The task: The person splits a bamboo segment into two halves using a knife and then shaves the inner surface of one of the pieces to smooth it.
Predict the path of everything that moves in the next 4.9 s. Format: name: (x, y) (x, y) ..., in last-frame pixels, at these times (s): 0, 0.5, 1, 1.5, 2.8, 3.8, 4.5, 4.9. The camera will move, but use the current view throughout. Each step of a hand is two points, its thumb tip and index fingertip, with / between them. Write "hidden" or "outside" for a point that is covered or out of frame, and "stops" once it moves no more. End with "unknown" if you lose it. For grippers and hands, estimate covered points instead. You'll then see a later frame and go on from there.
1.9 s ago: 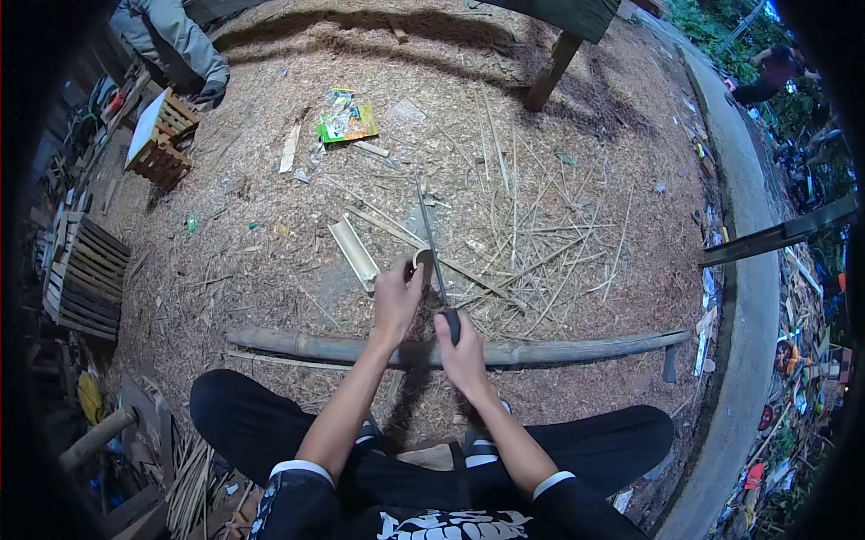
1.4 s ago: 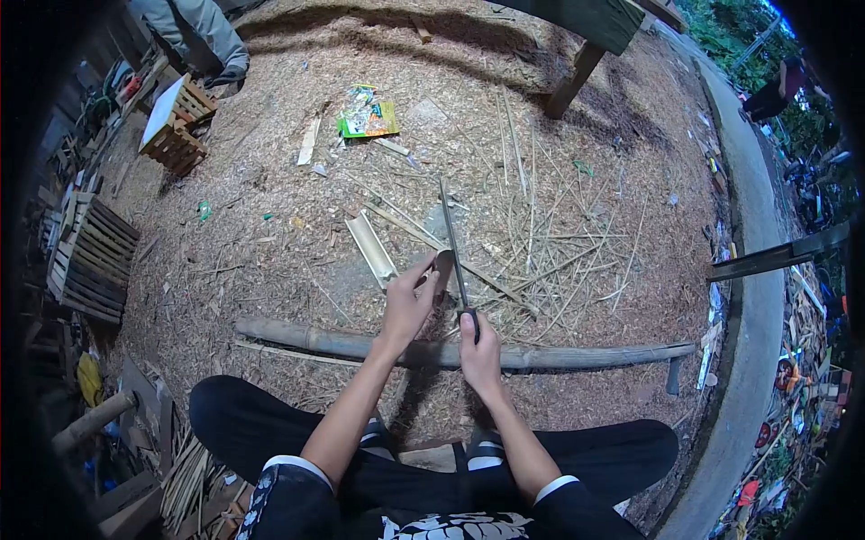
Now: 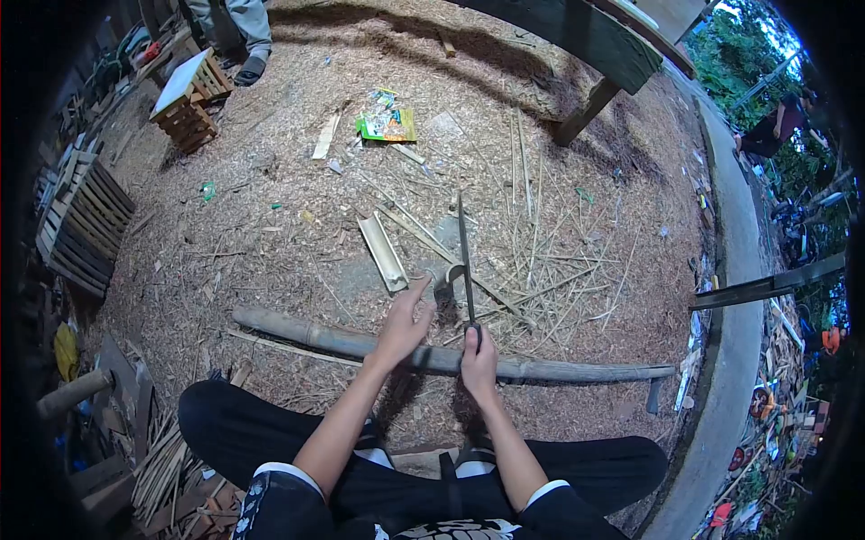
long knife with black handle: (468, 277) (476, 277) (475, 282) (464, 281) (471, 291) (456, 308) (457, 317) (438, 325)
half-round bamboo segment: (450, 283) (457, 275) (456, 279) (449, 281) (460, 271) (448, 286) (445, 297) (435, 297)
left hand: (432, 302)/(426, 272) (434, 301)/(435, 274) (431, 299)/(433, 275) (427, 300)/(426, 275) (422, 299)/(417, 274) (446, 297)/(435, 264) (450, 282)/(449, 275) (440, 284)/(435, 283)
right hand: (471, 325)/(470, 327) (475, 316)/(472, 324) (476, 319)/(473, 322) (466, 316)/(467, 322) (467, 325)/(467, 327) (449, 349)/(456, 350) (466, 351)/(472, 343) (433, 364)/(442, 367)

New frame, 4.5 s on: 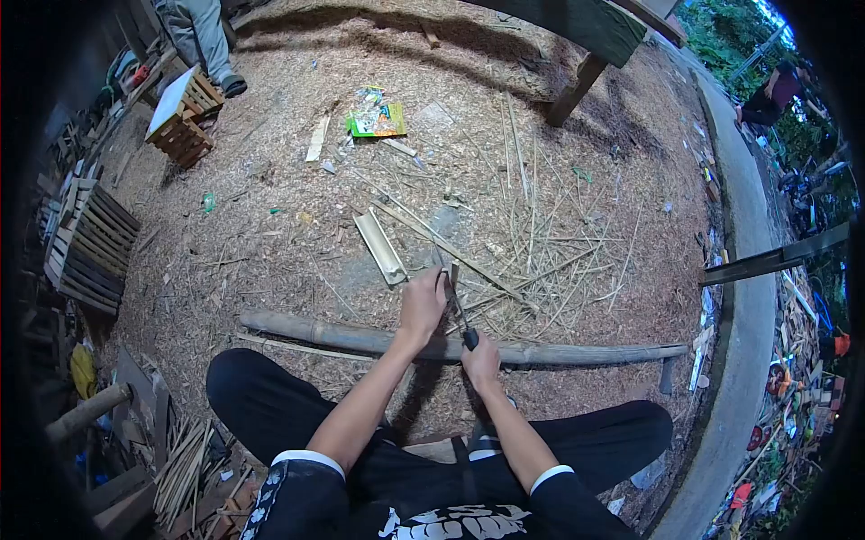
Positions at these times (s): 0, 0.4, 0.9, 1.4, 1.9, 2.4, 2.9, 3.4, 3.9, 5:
long knife with black handle: (457, 305) (438, 315) (434, 297) (406, 305) (441, 286) (426, 296) (420, 298) (413, 300) stops
half-round bamboo segment: (441, 286) (431, 287) (413, 283) (388, 294) (420, 253) (406, 257) (404, 254) (394, 254) (399, 255) (386, 254)
left hand: (442, 271)/(441, 264) (432, 273)/(428, 273) (395, 262)/(395, 254) (363, 248)/(346, 240) (426, 292)/(415, 272) (387, 291)/(387, 262) (385, 287)/(387, 270) (376, 281)/(380, 272) (393, 280)/(390, 279) (390, 274)/(385, 276)
right hand: (467, 339)/(474, 331) (435, 354)/(444, 356) (442, 343)/(449, 337) (424, 358)/(433, 354) (430, 338)/(442, 341) (421, 348)/(435, 352) (416, 348)/(428, 355) (404, 351)/(414, 356) stops

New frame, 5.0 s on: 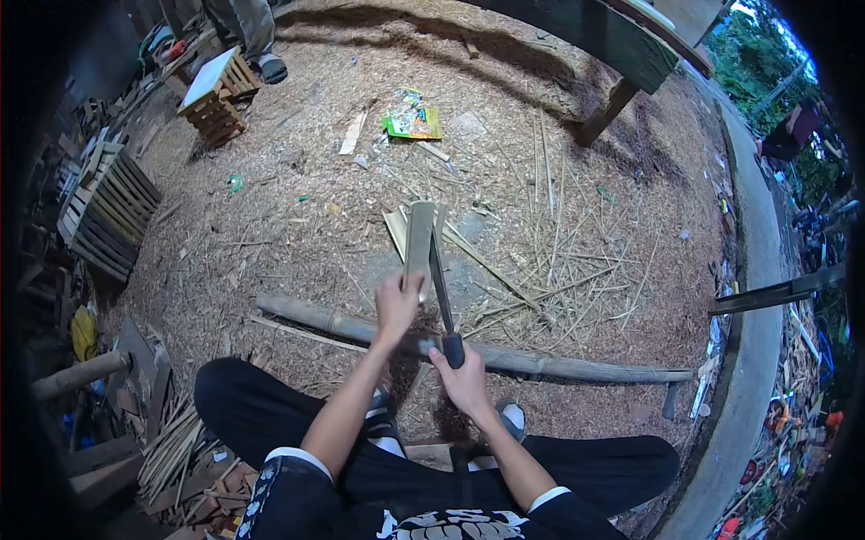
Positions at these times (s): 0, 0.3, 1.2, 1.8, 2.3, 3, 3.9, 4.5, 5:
long knife with black handle: (443, 300) (436, 299) (433, 296) (446, 303) (473, 292) (476, 295) (473, 274) (464, 271) (459, 269)
half-round bamboo segment: (419, 250) (410, 255) (413, 250) (412, 251) (457, 251) (465, 277) (464, 259) (450, 234) (433, 210)
left hand: (419, 270)/(413, 272) (422, 277)/(414, 277) (405, 275)/(403, 262) (410, 274)/(409, 256) (423, 267)/(416, 247) (419, 267)/(415, 253) (409, 258)/(405, 246) (412, 258)/(405, 247) (413, 267)/(407, 255)
right hand: (432, 346)/(442, 351) (428, 344)/(441, 347) (425, 349)/(436, 356) (448, 340)/(453, 352) (478, 323)/(474, 337) (479, 320)/(479, 331) (476, 295)/(478, 305) (471, 289)/(467, 306) (467, 295)/(466, 313)

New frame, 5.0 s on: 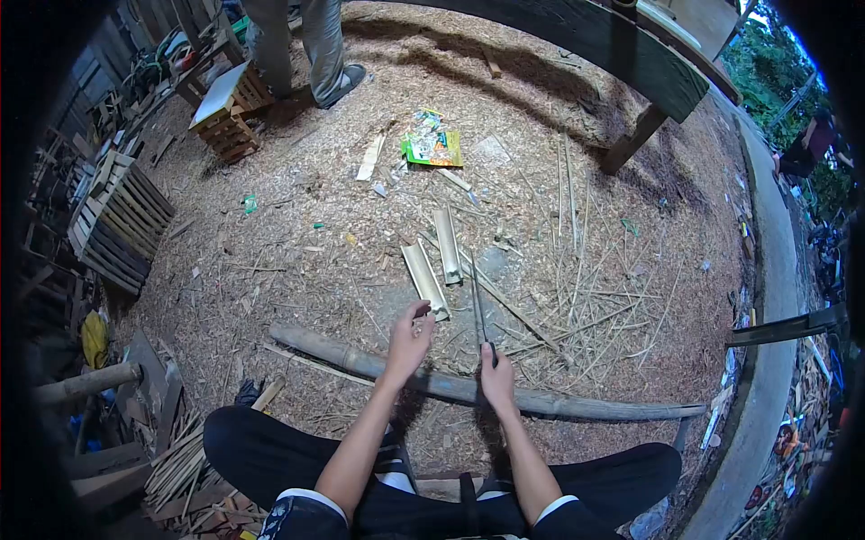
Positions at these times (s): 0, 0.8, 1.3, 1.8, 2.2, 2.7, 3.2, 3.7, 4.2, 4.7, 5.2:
long knife with black handle: (478, 313) (508, 299) (527, 292) (507, 319) (510, 337) (552, 335) (535, 328) (531, 331) (532, 333) (524, 324) (520, 332)
half-round bamboo segment: (447, 246) (447, 246) (498, 286) (475, 317) (474, 330) (425, 318) (447, 318) (488, 343) (472, 345) (454, 340) (406, 310)
narrow bamboo strip: hidden hidden hidden hidden (504, 364) (545, 360) (481, 348) stops
left hand: (432, 314)/(426, 299) (461, 262)/(449, 260) (478, 317)/(473, 310) (488, 368)/(483, 354) (461, 354)/(455, 357) (428, 334)/(438, 339) (465, 361)/(452, 341) (490, 391)/(488, 364) (477, 374)/(476, 358) (469, 377)/(458, 372) (413, 337)/(409, 334)
right hand: (486, 341)/(484, 357) (509, 328)/(515, 332) (517, 320)/(512, 313) (487, 358)/(491, 352) (487, 368)/(487, 369) (521, 366)/(529, 357) (503, 376)/(507, 366) (497, 379)/(501, 371) (497, 383)/(502, 373) (489, 372)/(495, 368) (482, 379)/(493, 370)

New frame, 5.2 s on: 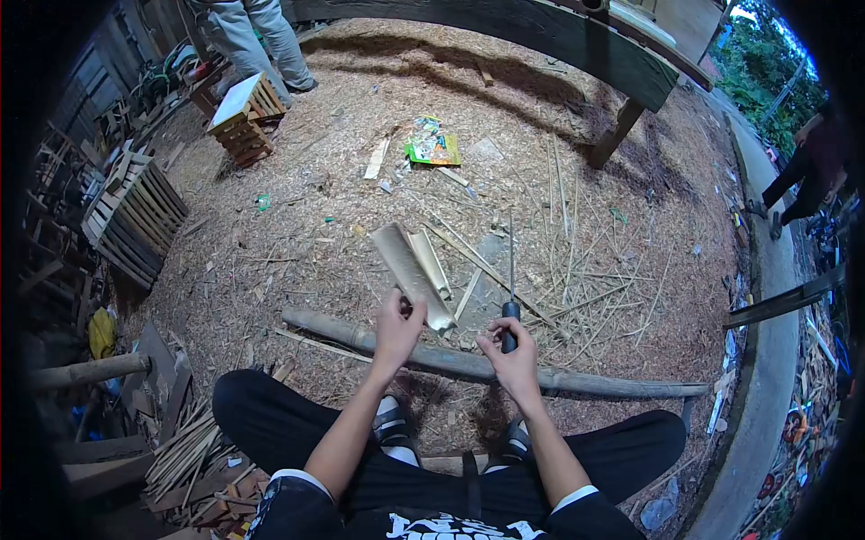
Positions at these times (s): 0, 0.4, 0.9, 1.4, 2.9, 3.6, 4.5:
long knife with black handle: (512, 286) (522, 275) (510, 275) (521, 296) (507, 312) (516, 307) (515, 299)
half-round bamboo segment: (411, 277) (489, 332) (482, 326) (472, 279) (487, 279) (495, 275) (493, 272)
left hand: (417, 291)/(414, 292) (478, 341)/(476, 330) (480, 317)/(478, 300) (466, 279)/(469, 258) (490, 281)/(492, 260) (496, 264)/(492, 258) (497, 263)/(496, 257)
right hand: (480, 330)/(490, 323) (493, 316)/(499, 314) (485, 323)/(497, 303) (510, 340)/(515, 343) (510, 342)/(509, 353) (519, 343)/(517, 353) (523, 338)/(518, 352)

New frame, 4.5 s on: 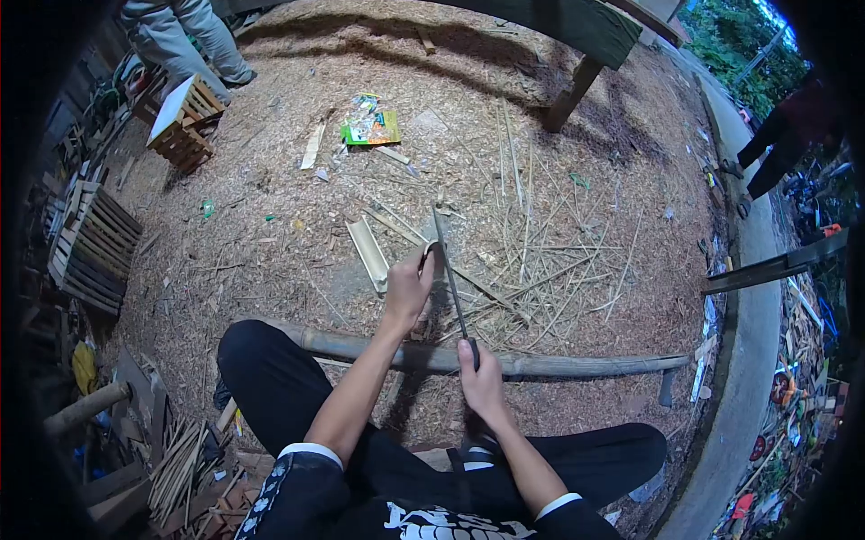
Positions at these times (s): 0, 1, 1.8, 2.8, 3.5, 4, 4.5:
long knife with black handle: (453, 293) (463, 297) (462, 290) (463, 284) (457, 281) (467, 234) (449, 236)
half-round bamboo segment: (428, 263) (438, 270) (440, 265) (442, 260) (441, 257) (446, 199) (435, 203)
left hand: (432, 252)/(431, 245) (437, 269)/(434, 257) (443, 263)/(437, 244) (437, 272)/(434, 244) (409, 262)/(399, 240) (391, 273)/(387, 254) (385, 267)/(383, 253)
right hand: (463, 338)/(463, 349) (467, 339)/(464, 354) (470, 336)/(465, 348) (472, 330)/(467, 349) (467, 321)/(465, 341) (471, 274)/(465, 293) (448, 257)/(450, 273)

